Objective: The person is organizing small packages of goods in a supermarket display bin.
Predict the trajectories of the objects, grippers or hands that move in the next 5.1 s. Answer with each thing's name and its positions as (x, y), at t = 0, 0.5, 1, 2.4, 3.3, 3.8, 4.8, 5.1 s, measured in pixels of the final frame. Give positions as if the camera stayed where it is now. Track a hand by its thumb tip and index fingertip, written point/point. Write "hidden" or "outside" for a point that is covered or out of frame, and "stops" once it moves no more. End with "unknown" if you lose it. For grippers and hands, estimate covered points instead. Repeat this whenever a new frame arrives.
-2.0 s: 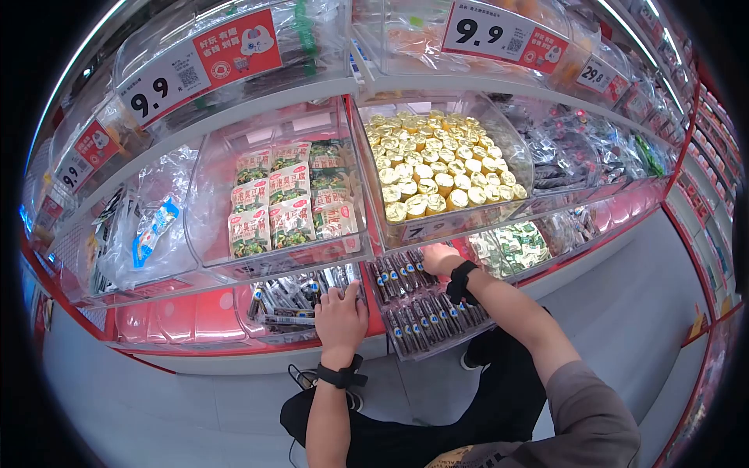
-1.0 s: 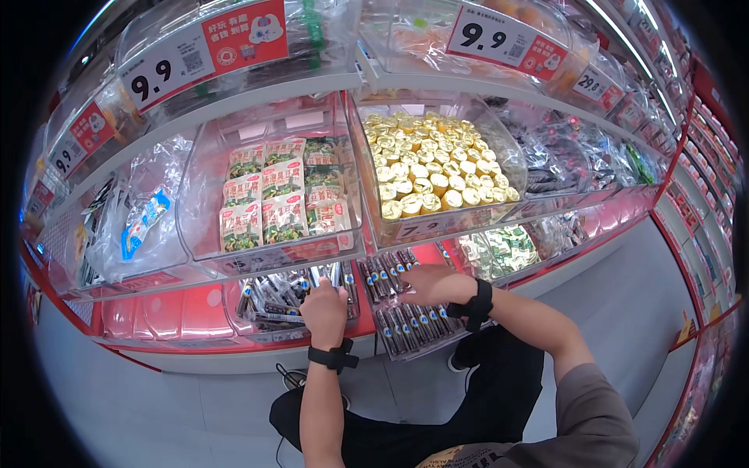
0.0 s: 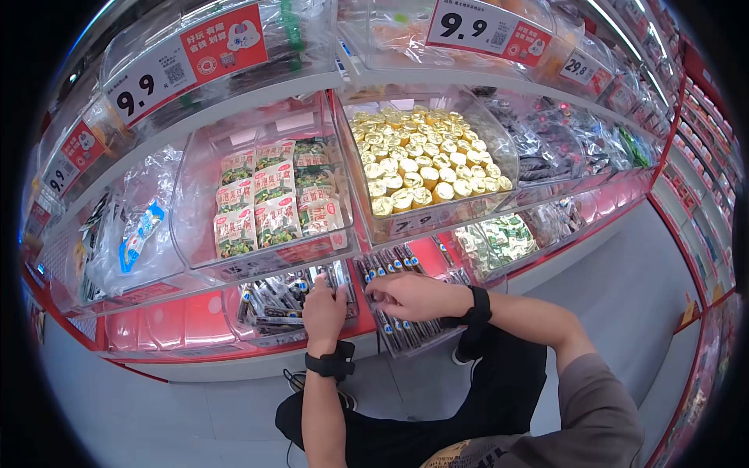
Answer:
dark snack stick in clear wrapper: hidden (336, 287) (333, 278) (377, 297) (389, 277) (418, 261) stops
dark snack stick in clear wrapper: hidden (330, 287) (327, 279) (364, 298) (348, 290) (342, 288) stops
left hand: (342, 288)/(325, 279) (348, 292)/(331, 286) (343, 281)/(334, 277) (375, 322)/(385, 312) (364, 307)/(365, 294) (357, 300)/(362, 295) stops
right hand: (383, 307)/(373, 294) (377, 309)/(363, 298) (382, 310)/(366, 301) (376, 309)/(369, 293) (379, 288)/(379, 287) (410, 261)/(415, 265) (424, 248)/(425, 242) (420, 251)/(421, 245)

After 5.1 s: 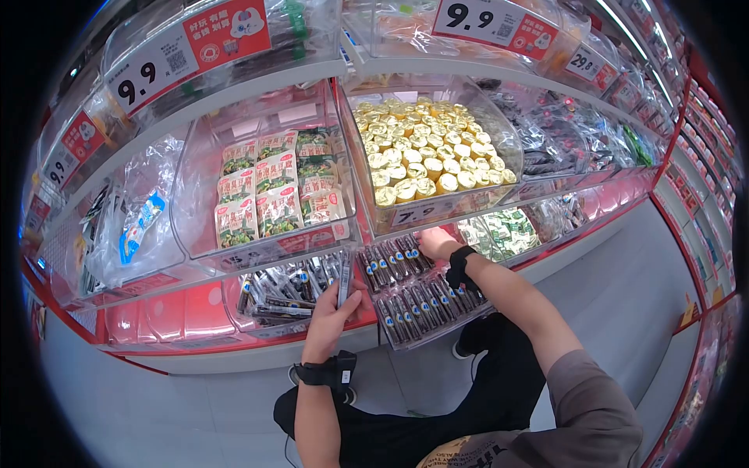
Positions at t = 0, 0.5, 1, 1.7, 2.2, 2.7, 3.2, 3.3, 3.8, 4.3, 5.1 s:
dark snack stick in clear wrapper: (343, 284) (343, 283) (342, 282) (343, 283) (343, 282) (343, 282) (344, 282) (343, 284) (344, 283) (346, 283) (373, 283)
right hand: (423, 244)/(424, 237) (416, 252)/(422, 240) (417, 259)/(427, 245) (421, 255)/(422, 255) (378, 284)/(375, 261) (377, 291)/(371, 259) (376, 285)/(373, 254) (378, 277)/(381, 249) (406, 247)/(409, 243) (414, 244)/(414, 242) (384, 280)/(381, 279)

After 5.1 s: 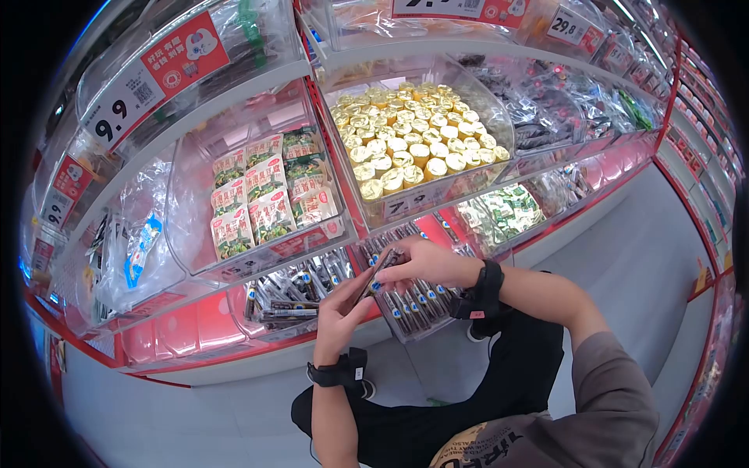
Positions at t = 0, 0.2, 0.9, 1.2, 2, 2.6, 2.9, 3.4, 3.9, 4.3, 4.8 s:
dark snack stick in clear wrapper: (371, 278) (371, 271) (396, 236) (393, 228) (382, 185) (350, 207) (340, 226) (360, 227) (360, 231) (386, 242) (395, 289)
left hand: (372, 301)/(368, 273) (370, 301)/(369, 284) (395, 310)/(386, 282) (424, 311)/(412, 278) (430, 310)/(416, 288) (437, 316)/(424, 295) (434, 315)/(422, 293) (428, 318)/(421, 291) (428, 315)/(421, 285) (268, 284)/(289, 282) (267, 218)/(293, 216)
right hand: (380, 275)/(378, 273) (373, 265)/(374, 266) (370, 244)/(378, 243) (364, 228)/(367, 231) (355, 179)/(353, 199) (327, 225)/(342, 224) (323, 246)/(338, 236) (336, 241)/(340, 245) (342, 248)/(346, 248) (367, 252)/(364, 257) (377, 334)/(370, 315)

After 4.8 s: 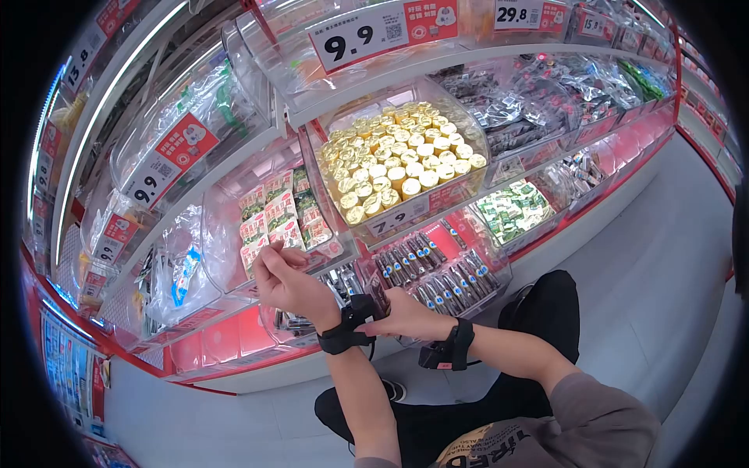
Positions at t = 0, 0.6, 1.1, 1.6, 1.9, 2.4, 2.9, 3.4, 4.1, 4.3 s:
dark snack stick in clear wrapper: (378, 297) (412, 292) (413, 290) (405, 291) (408, 273) (429, 248) (443, 239) (439, 243) (429, 245) (423, 249)
left hand: (262, 251)/(282, 247) (307, 227)/(315, 224) (305, 229)/(317, 220) (312, 244)/(332, 243) (321, 268)/(338, 274) (323, 292)/(331, 295) (347, 297)/(346, 291) (358, 298)/(348, 290) (365, 303)/(339, 286) (366, 304)/(337, 284)
right hand: (359, 335)/(360, 319) (383, 325)/(380, 310) (389, 329)/(380, 314) (391, 311)/(386, 306) (414, 291)/(409, 291) (427, 251)/(432, 254) (434, 235)/(441, 227) (438, 243)/(442, 232) (435, 243)/(438, 239) (433, 255)/(436, 250)

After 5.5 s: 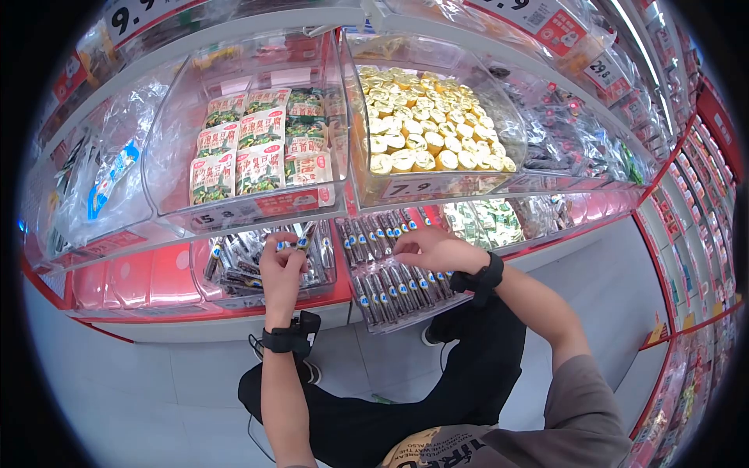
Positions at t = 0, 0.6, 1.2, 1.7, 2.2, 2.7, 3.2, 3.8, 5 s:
dark snack stick in clear wrapper: (293, 245) (368, 244) (395, 244) (414, 226) (421, 226) (421, 226) (414, 227) hidden hidden
left hand: (298, 253)/(296, 242) (360, 272)/(353, 253) (325, 260)/(320, 244) (327, 266)/(323, 255) stops
right hand: (399, 261)/(398, 254) (361, 254)/(363, 272) (398, 267)/(412, 262) (405, 224)/(417, 217) (413, 221)/(421, 212) (426, 232)/(426, 221) (420, 226)/(418, 211) (399, 233)/(396, 214) (385, 236)/(396, 209)

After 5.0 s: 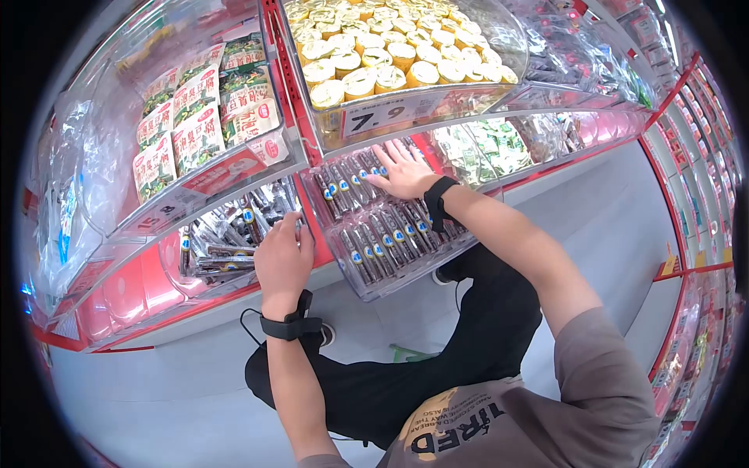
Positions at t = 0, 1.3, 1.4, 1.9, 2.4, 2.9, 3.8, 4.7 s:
right hand: (369, 178)/(378, 144) (339, 206)/(326, 172) (338, 208)/(328, 173) (338, 217)/(329, 171) (337, 219)/(327, 171) (337, 216)/(326, 171) (361, 211)/(336, 166) (387, 194)/(358, 158)

